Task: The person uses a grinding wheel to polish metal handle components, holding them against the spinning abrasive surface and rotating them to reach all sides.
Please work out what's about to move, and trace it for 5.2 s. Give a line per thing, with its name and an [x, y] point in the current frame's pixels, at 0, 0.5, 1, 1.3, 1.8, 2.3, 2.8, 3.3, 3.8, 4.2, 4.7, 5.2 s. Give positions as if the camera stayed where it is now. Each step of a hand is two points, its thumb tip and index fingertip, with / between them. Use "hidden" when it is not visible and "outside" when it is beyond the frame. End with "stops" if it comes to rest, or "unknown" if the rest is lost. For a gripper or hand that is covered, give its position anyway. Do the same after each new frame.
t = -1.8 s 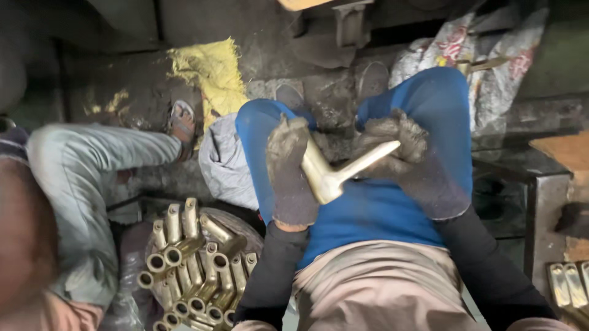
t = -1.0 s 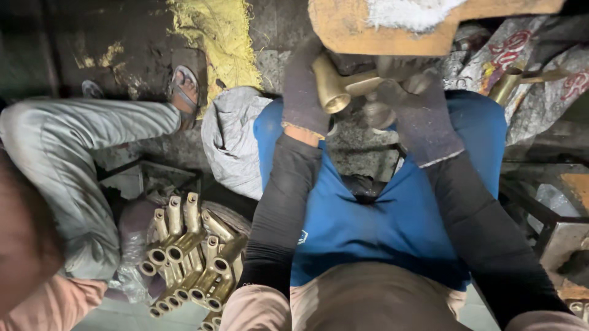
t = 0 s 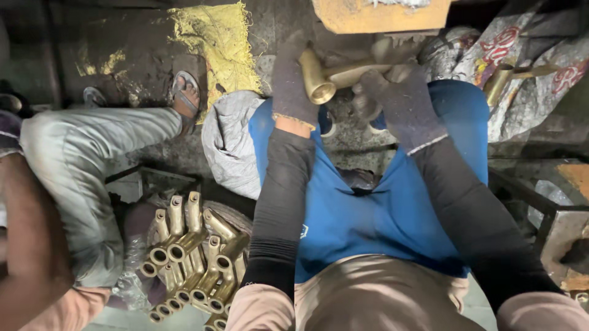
brass L-shaped handle component: [331, 75] [356, 72] [378, 65] [376, 133] [389, 262] [372, 213] [337, 89] [340, 65] [375, 129] [443, 259] [375, 128] [386, 100]
dark polishing compound block: [578, 254] [578, 254] [578, 254] [578, 254] [578, 254] [578, 254] [578, 254] [578, 254] [578, 254] [578, 254] [574, 187] [578, 185]
left hand: [296, 37]/[310, 34] [334, 40]/[345, 37] [360, 60]/[352, 50] [354, 76]/[368, 86] [363, 230]/[371, 189] [342, 180]/[352, 147] [302, 55]/[314, 60] [303, 28]/[318, 25] [340, 87]/[356, 85] [422, 261]/[426, 220] [348, 143]/[353, 120] [363, 99]/[365, 102]
right hand: [366, 73]/[359, 87] [383, 71]/[373, 77] [399, 69]/[385, 71] [411, 152]/[404, 151] [445, 276]/[478, 242] [413, 214]/[435, 181] [372, 83]/[365, 88] [375, 57]/[372, 54] [420, 127]/[410, 120] [482, 229]/[483, 207] [568, 181]/[579, 185] [421, 127]/[422, 119]

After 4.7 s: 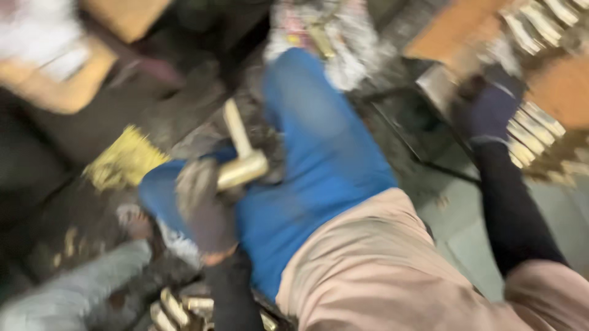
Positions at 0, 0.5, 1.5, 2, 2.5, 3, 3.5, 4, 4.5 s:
brass L-shaped handle component: [241, 158] [239, 133] [233, 143] [294, 171] [248, 135] [236, 122] [246, 120] [301, 208] [322, 219]
dark polishing compound block: [467, 96] [467, 93] [465, 86] [518, 135] stops
left hand: [230, 181]/[215, 164] [222, 142]/[228, 143] [218, 161]/[210, 149] [251, 200]/[255, 180] [224, 159]/[221, 153] [211, 135]/[207, 130] [223, 124]/[228, 127] [286, 234]/[275, 214] [306, 261]/[296, 223]
right hand: [458, 94]/[469, 92] [263, 139]/[257, 134] [456, 83]/[482, 68] [270, 103]/[255, 120] [250, 78]/[219, 112] [241, 72]/[222, 101] [225, 60]/[211, 88] [276, 143]/[264, 133] [354, 129]/[304, 121]

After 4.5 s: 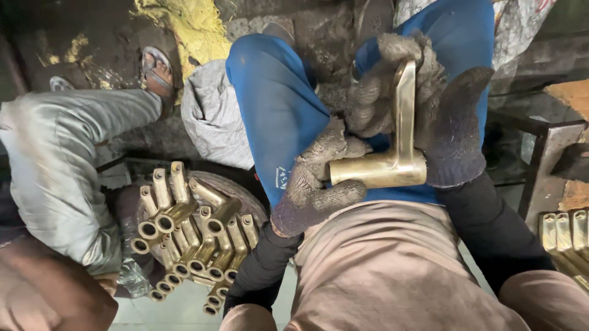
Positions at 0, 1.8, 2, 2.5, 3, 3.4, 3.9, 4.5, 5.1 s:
brass L-shaped handle component: [394, 158] [341, 11] [344, 13] [384, 146] [401, 174] [371, 97] [341, 23] [384, 137] [388, 105]
left hand: [362, 193]/[361, 151] [309, 4]/[313, 2] [308, 4]/[310, 4] [341, 165]/[341, 138] [362, 210]/[361, 167] [347, 128]/[344, 95] [303, 11]/[303, 5] [333, 125]/[354, 110] [393, 122]/[388, 93]
right hand: [495, 71]/[418, 42] outside outside [440, 44]/[375, 45] [512, 95]/[425, 67] [402, 6]/[357, 11] outside [456, 63]/[427, 54] [462, 110]/[446, 90]

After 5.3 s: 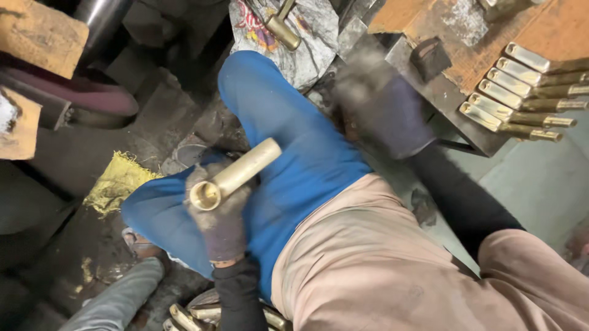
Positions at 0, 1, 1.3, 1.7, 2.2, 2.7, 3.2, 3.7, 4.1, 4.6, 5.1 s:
brass L-shaped handle component: [230, 178] [189, 122] [190, 127] [243, 175] [268, 213] [189, 138] [192, 107] [180, 115] [181, 113] [186, 110] [189, 112]
dark polishing compound block: [430, 58] [283, 74] [221, 80] [466, 76] [470, 90] stops
left hand: [244, 186]/[217, 171] [203, 131]/[191, 123] [203, 150]/[189, 140] [239, 191]/[217, 176] [256, 212]/[235, 191] [209, 126]/[193, 119] [209, 119]/[209, 110] [204, 120]/[195, 112] [204, 124]/[208, 116] [205, 123]/[199, 115] [203, 118]/[192, 113]
right hand: [347, 92]/[353, 82] [179, 142]/[195, 130] [233, 103]/[224, 80] [452, 81]/[461, 79] [314, 240]/[288, 207] [196, 168]/[204, 162] [198, 112]/[205, 105] [189, 135]/[199, 138] [180, 142]/[178, 141] [203, 132]/[196, 135] [192, 128]/[190, 105]

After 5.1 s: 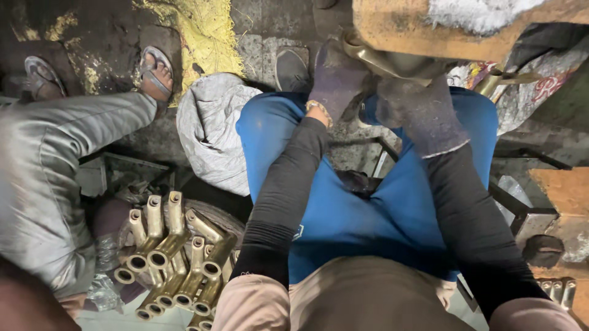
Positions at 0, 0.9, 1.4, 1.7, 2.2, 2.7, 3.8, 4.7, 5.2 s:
brass L-shaped handle component: [379, 61] [381, 58] [368, 47] [418, 185] [438, 265] [417, 205] [391, 75] [421, 174] [444, 263]
left hand: [370, 70]/[364, 55] [377, 61]/[373, 53] [354, 66]/[355, 60] [403, 164]/[395, 144] [437, 252]/[444, 228] [405, 184]/[403, 156] [371, 73]/[370, 64] [400, 161]/[392, 133] [437, 248]/[450, 220]
right hand: [386, 87]/[402, 65] [394, 85]/[403, 64] [384, 84]/[386, 78] [417, 212]/[425, 188] [418, 306]/[431, 256] [415, 234]/[420, 220] [411, 103]/[400, 101] [426, 211]/[431, 180] [422, 302]/[446, 256]

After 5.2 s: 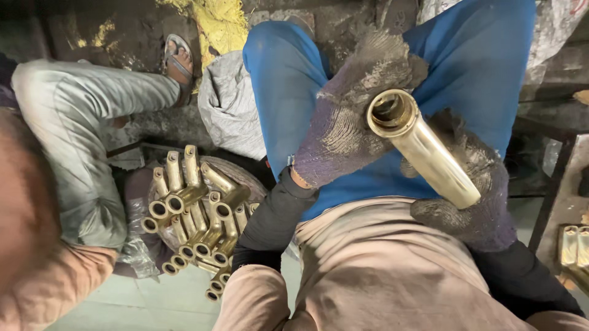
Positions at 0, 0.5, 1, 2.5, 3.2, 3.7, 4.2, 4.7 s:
brass L-shaped handle component: [416, 145] [376, 68] outside [398, 139] [393, 100] [363, 1] outside outside
left hand: [405, 128]/[405, 83] [365, 67]/[354, 39] [367, 6]/outside [387, 124]/[376, 73] [381, 82]/[373, 51] [361, 6]/outside [367, 1]/outside [372, 2]/outside
right hand: [405, 203]/[421, 141] [379, 101]/[385, 66] [376, 4]/outside [393, 192]/[401, 158] [395, 154]/[401, 108] [373, 19]/[385, 4] outside [385, 1]/outside

